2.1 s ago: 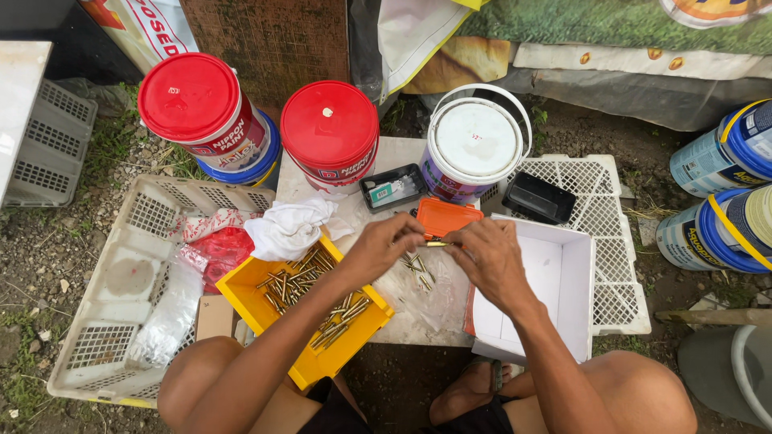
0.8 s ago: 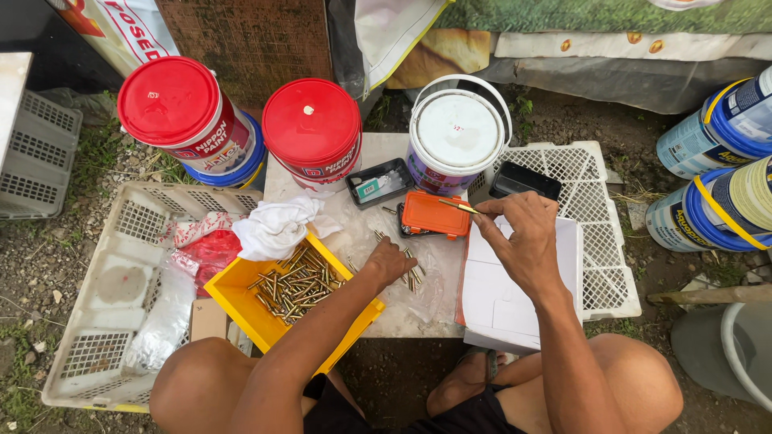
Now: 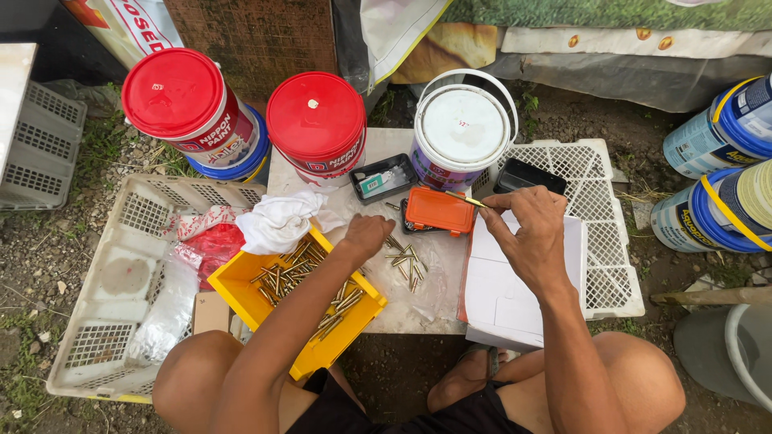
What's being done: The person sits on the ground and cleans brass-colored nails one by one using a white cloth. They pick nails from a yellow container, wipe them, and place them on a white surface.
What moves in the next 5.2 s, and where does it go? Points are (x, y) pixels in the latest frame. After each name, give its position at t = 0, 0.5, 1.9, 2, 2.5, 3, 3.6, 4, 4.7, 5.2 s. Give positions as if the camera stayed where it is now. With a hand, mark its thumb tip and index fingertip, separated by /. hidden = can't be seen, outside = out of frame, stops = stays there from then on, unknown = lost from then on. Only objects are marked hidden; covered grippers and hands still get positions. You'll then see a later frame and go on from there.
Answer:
brass-colored metal nail: (472, 201) (473, 202) (470, 201) (468, 201) (466, 204) (463, 212) (457, 214) (455, 216) (459, 207) (485, 197)
left hand: (381, 241)/(390, 235) (372, 241)/(375, 226) (385, 263)/(376, 251) (375, 269)/(375, 262) (375, 262)/(376, 267) (391, 237)/(395, 231) (418, 210)/(424, 203) (424, 217)/(427, 204) (402, 225)/(403, 204) (356, 247)/(361, 247)
right hand: (482, 207)/(485, 204) (483, 206)/(486, 204) (485, 206)/(488, 203) (481, 207)/(483, 203) (479, 209)/(481, 205) (475, 216)/(478, 211) (471, 220)/(472, 216) (471, 220)/(475, 217) (472, 221)/(475, 216) (492, 210)/(495, 204)

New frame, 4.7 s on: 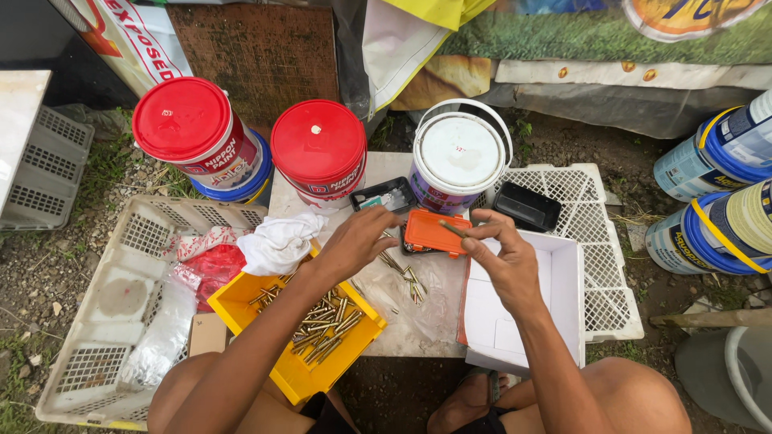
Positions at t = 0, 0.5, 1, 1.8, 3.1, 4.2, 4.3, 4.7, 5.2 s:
brass-colored metal nail: (454, 229) (478, 219) (505, 212) (514, 216) (503, 208) (499, 208) (496, 209) (494, 212) (486, 212)
left hand: (398, 246)/(399, 225) (353, 268)/(358, 267) (408, 293)/(414, 295) (380, 267)/(386, 265) (379, 268)/(396, 253) (403, 282)/(409, 272) (404, 288)/(412, 272) (408, 293)/(424, 276) (432, 358)/(443, 330)
right hand: (466, 243)/(468, 237) (485, 232)/(487, 226) (510, 229)/(513, 222) (520, 233)/(526, 227) (513, 226)/(521, 220) (513, 226)/(520, 221) (509, 227)/(516, 222) (506, 228)/(513, 222) (499, 229)/(506, 224)

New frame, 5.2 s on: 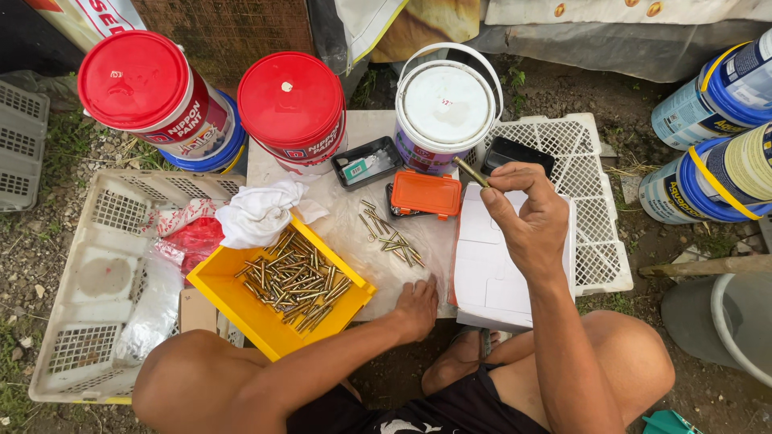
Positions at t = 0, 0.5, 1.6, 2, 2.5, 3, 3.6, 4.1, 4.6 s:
left hand: (424, 322)/(434, 293) (384, 249)/(392, 254) (375, 237)/(385, 236) (364, 240)/(368, 233) (357, 240)/(358, 237) (349, 246)/(351, 235) (332, 235)/(337, 226) (353, 231)/(353, 232) (358, 228)/(358, 217)

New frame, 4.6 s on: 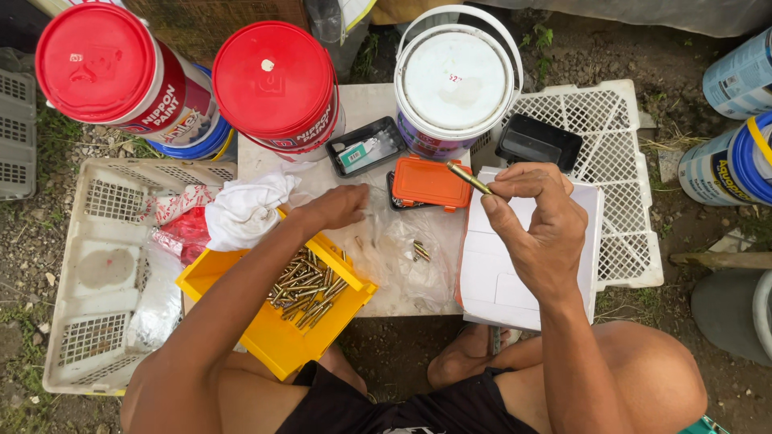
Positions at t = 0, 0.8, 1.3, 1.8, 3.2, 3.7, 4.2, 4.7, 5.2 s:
brass-colored metal nail: (469, 178) (450, 191) (453, 191) (451, 189) (415, 200) (399, 218) (404, 221) (409, 215) (449, 200)
left hand: (361, 219)/(361, 206) (336, 248)/(349, 233) (334, 251)/(350, 231) (335, 252)/(345, 241) (362, 204)/(353, 202) (377, 220)/(367, 207) (386, 233)/(378, 214) (378, 219)/(383, 202) (399, 263)/(398, 262)
right hand: (488, 197)/(496, 190) (473, 203)/(480, 198) (474, 204)/(480, 197) (471, 203)/(477, 195) (434, 216)/(440, 207) (425, 227)/(430, 215) (425, 227)/(426, 215) (423, 230)/(424, 219) (456, 218)/(461, 210)

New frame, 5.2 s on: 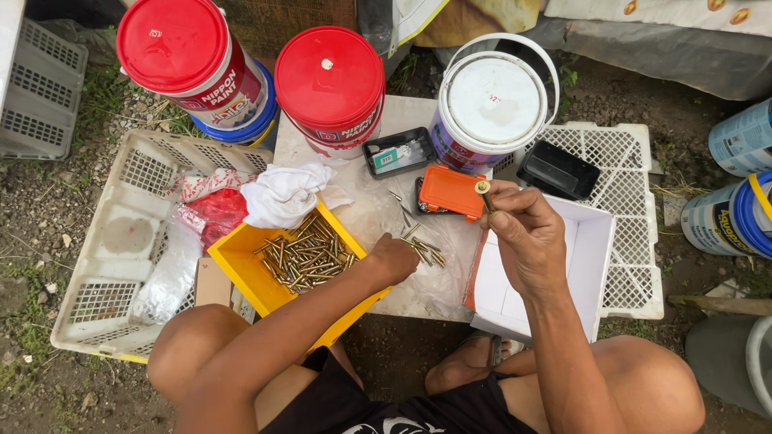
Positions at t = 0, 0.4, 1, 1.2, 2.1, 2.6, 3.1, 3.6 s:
brass-colored metal nail: (486, 198) (492, 192) (478, 192) (475, 191) (444, 200) (441, 204) (441, 213) (441, 211)
left hand: (410, 266)/(408, 266) (436, 253)/(434, 253) (435, 252)/(440, 247) (421, 231)/(423, 217) (421, 197)/(420, 187) (421, 202)/(421, 192) (416, 207)/(421, 204) (416, 215)/(418, 183)
right hand: (491, 214)/(496, 208) (498, 209)/(501, 203) (487, 209)/(492, 200) (483, 210)/(488, 202) (457, 217)/(462, 205) (459, 217)/(465, 208) (458, 225)/(463, 220) (459, 227)/(464, 217)

